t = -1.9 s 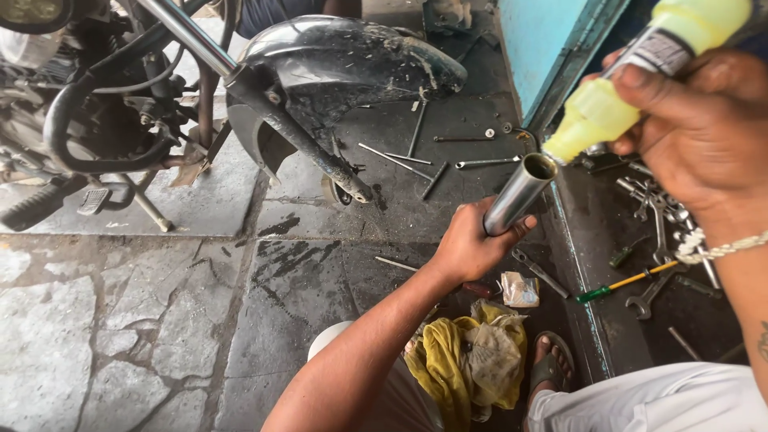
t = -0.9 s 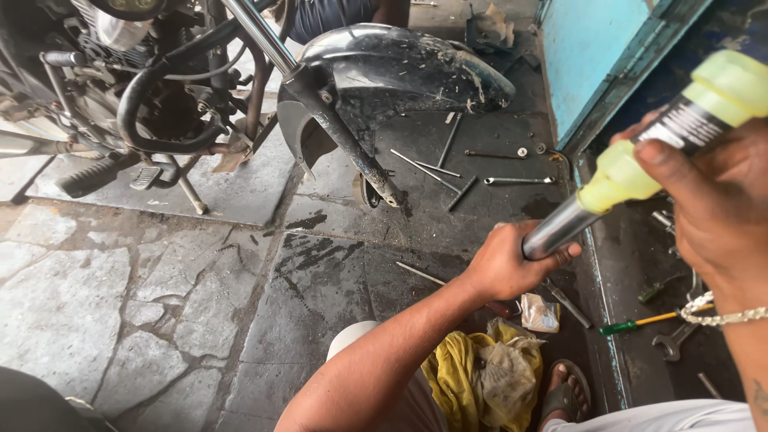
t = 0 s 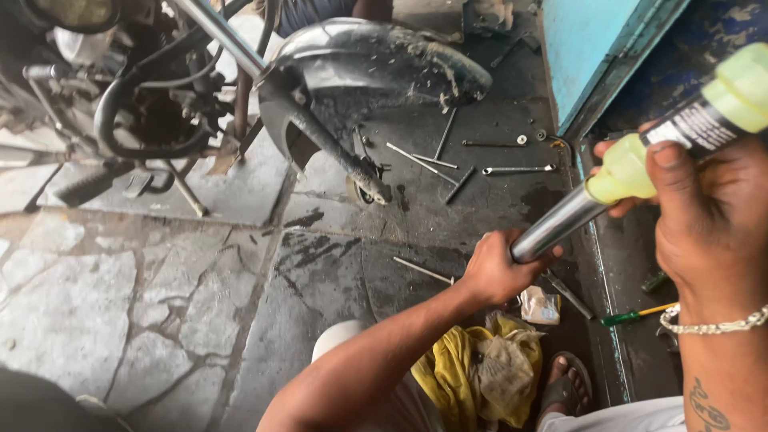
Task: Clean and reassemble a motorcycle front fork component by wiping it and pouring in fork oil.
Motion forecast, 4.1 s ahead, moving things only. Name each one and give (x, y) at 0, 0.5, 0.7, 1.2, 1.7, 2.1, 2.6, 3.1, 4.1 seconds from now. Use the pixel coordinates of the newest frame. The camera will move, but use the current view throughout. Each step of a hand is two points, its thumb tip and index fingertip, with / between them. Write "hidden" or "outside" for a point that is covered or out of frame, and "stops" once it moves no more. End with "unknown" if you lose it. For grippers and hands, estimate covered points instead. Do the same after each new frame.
yellow-green fork oil bottle: (690, 132) (680, 181) (685, 178) (675, 175) (692, 155) (698, 154) (706, 137) (707, 130) (714, 126)
chrome front fork tube: (552, 227) (576, 246) (573, 252) (567, 253) (553, 255) (549, 253) (553, 251) (558, 245) (560, 243)
left hand: (561, 260)/(538, 248) (586, 284)/(558, 279) (587, 292)/(565, 280) (594, 285)/(577, 278) (585, 285)/(563, 284) (583, 280)/(550, 285) (585, 278)/(551, 285) (585, 275)/(544, 285) (588, 277)/(559, 277)
right hand: (658, 150)/(640, 140) (671, 193)/(665, 178) (653, 195)/(648, 172) (618, 208)/(651, 180) (652, 177)/(673, 160) (657, 171)/(664, 167) (682, 143)/(679, 149) (689, 133)/(691, 141) (687, 139)/(688, 147)

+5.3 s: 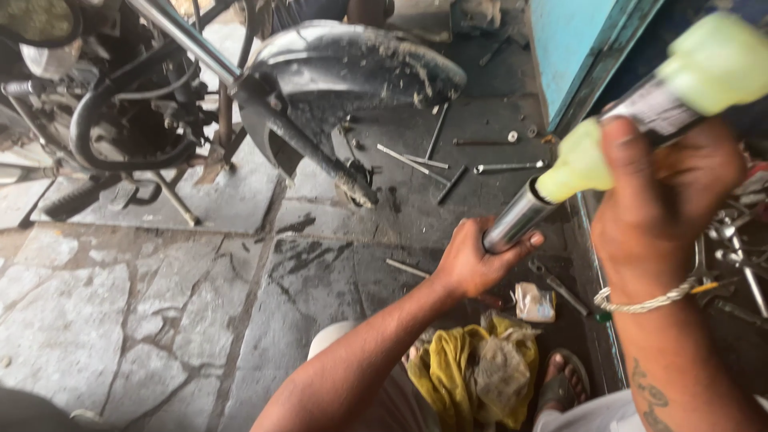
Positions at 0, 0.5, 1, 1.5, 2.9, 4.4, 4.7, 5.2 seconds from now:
yellow-green fork oil bottle: (650, 110) (657, 97) (636, 106) (637, 116) (645, 128) (620, 200) (606, 170) (606, 170)
chrome front fork tube: (516, 218) (523, 217) (522, 218) (521, 217) (510, 217) (490, 212) (424, 188) (370, 187)
left hand: (542, 242)/(519, 242) (547, 246)/(524, 242) (544, 245)/(522, 237) (547, 245)/(526, 236) (537, 239)/(515, 245) (458, 190)/(449, 193) (470, 197)/(458, 206) (440, 193)/(433, 212)
right hand: (618, 119)/(620, 136) (640, 114)/(642, 124) (625, 117)/(618, 128) (632, 116)/(622, 133) (639, 151)/(633, 150) (601, 244)/(647, 250) (485, 280)/(511, 257) (462, 349)/(471, 343)

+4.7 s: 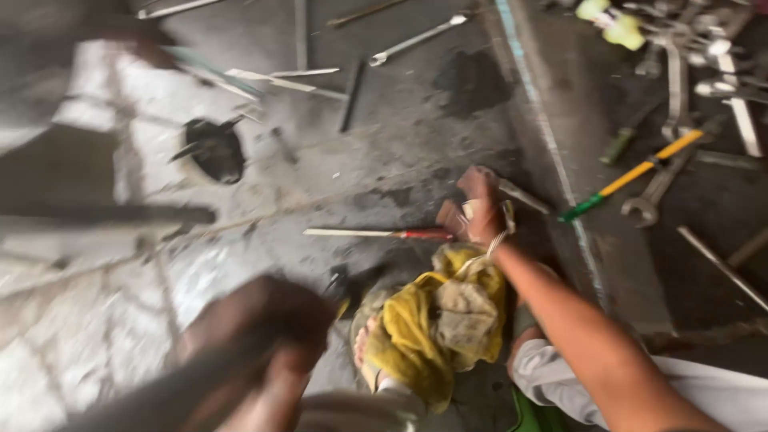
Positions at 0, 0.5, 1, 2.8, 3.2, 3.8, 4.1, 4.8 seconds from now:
chrome front fork tube: (192, 378) (105, 386) (119, 407) hidden (297, 282) (260, 326) (250, 381) (188, 411)
stained yellow cloth: (432, 324) (467, 314) (444, 289) (396, 214) (408, 222) (379, 310) outside outside
left hand: (306, 339)/(314, 308) (251, 339)/(285, 314) (284, 344)/(302, 317) unknown
right hand: (451, 216)/(474, 177) (451, 280)/(459, 269) (439, 267)/(445, 244) (359, 188)/(331, 167) (370, 187)/(366, 177) (393, 203)/(391, 189) (357, 328)/(340, 286) (325, 405)/(302, 375)

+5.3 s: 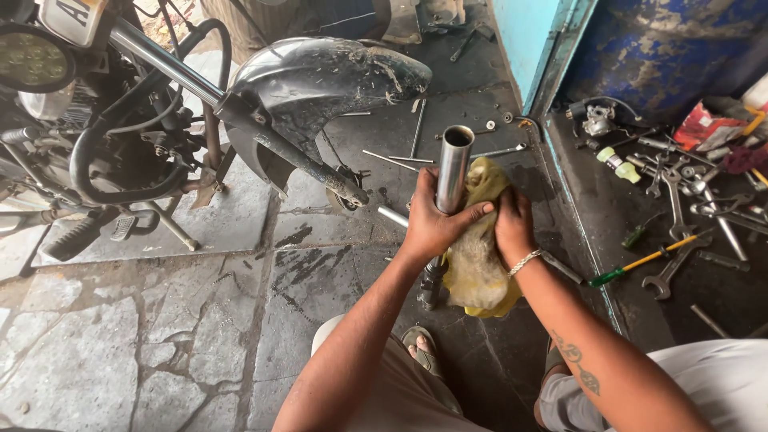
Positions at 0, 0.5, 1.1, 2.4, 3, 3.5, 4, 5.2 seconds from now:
chrome front fork tube: (452, 173) (440, 168) (444, 179) (415, 169) (412, 161) (426, 166) (401, 153) (394, 162)
stained yellow cloth: (480, 246) (471, 245) (487, 229) (456, 212) (445, 221) (461, 221) (441, 218) (456, 216)
left hand: (489, 205)/(448, 172) (476, 196)/(451, 170) (487, 225)/(445, 169) (440, 197)/(432, 163) (435, 194)/(435, 191) (447, 202)/(443, 178) (432, 184)/(432, 172) (440, 188)/(427, 166)
right hand: (502, 186)/(486, 188) (493, 187)/(479, 182) (521, 177)/(506, 167) (463, 200)/(453, 192) (452, 203)/(453, 191) (471, 174)/(464, 173) (461, 202)/(460, 191) (482, 183)/(491, 167)

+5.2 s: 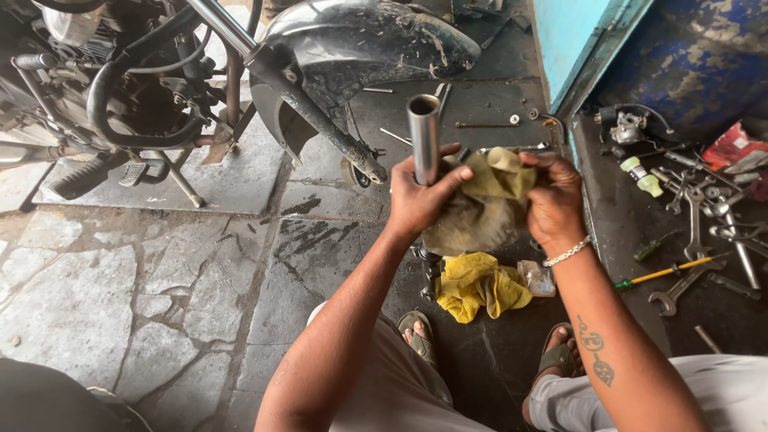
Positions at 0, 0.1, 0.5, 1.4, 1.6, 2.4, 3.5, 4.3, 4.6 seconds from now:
chrome front fork tube: (425, 143) (440, 149) (436, 146) (447, 160) (457, 166) (439, 153) (422, 157) stops
stained yellow cloth: (480, 206) (475, 220) (462, 249) (482, 205) (497, 218) (539, 189) (554, 216) (528, 218) (499, 228)
white plastic spacer tube: hidden hidden (476, 151) (473, 157) (475, 162) (488, 181) (478, 186) (477, 185) (469, 190)
left hand: (470, 175)/(457, 152) (481, 181)/(470, 154) (470, 167)/(462, 148) (456, 198)/(453, 201) (470, 202)/(461, 202) (475, 182)/(468, 177) (464, 198)/(467, 174) stops
right hand: (511, 176)/(525, 160) (500, 182)/(511, 167) (459, 214)/(460, 180) (479, 187)/(478, 170) (494, 208)/(498, 195) (538, 193)/(543, 153) (567, 175)/(567, 144) (549, 192)/(543, 182) (502, 228)/(499, 197)

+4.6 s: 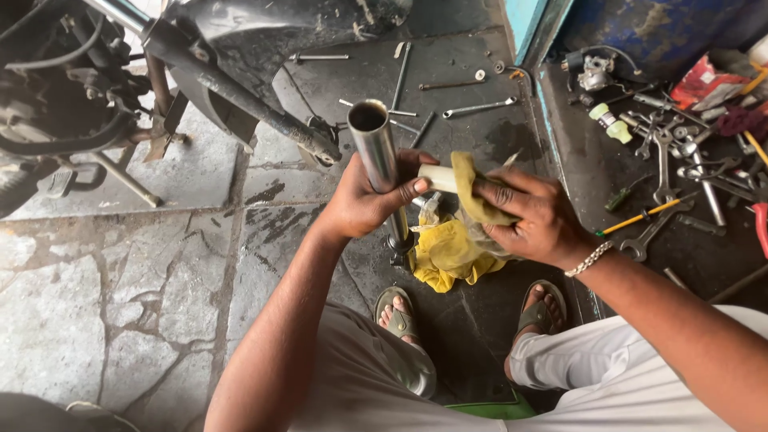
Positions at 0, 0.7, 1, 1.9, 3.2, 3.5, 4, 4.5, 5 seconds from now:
chrome front fork tube: (376, 148) (385, 151) (385, 148) (401, 165) (416, 139) (420, 147) (397, 127) (398, 127) (363, 110)
stained yellow cloth: (476, 216) (499, 225) (488, 198) (490, 234) (475, 202) (460, 204) (447, 169) (435, 184) (417, 164)
white plastic spacer tube: (438, 179) (452, 174) (451, 171) hidden (478, 117) (477, 107) (471, 113) (465, 126) (459, 142)
left hand: (429, 188)/(431, 163) (438, 190)/(437, 160) (435, 181)/(436, 161) (447, 206)/(449, 181) (456, 163)/(443, 141) (463, 177)/(437, 130) (431, 151)/(416, 130) (428, 145)/(412, 127) (402, 126)/(388, 111)
right hand: (480, 215)/(473, 182) (528, 158)/(508, 155) (495, 191)/(496, 159) (482, 207)/(460, 207) (483, 147)/(481, 107) (489, 135)/(485, 124) (487, 155)/(479, 136) (433, 199)/(443, 169) (469, 158)/(464, 131)

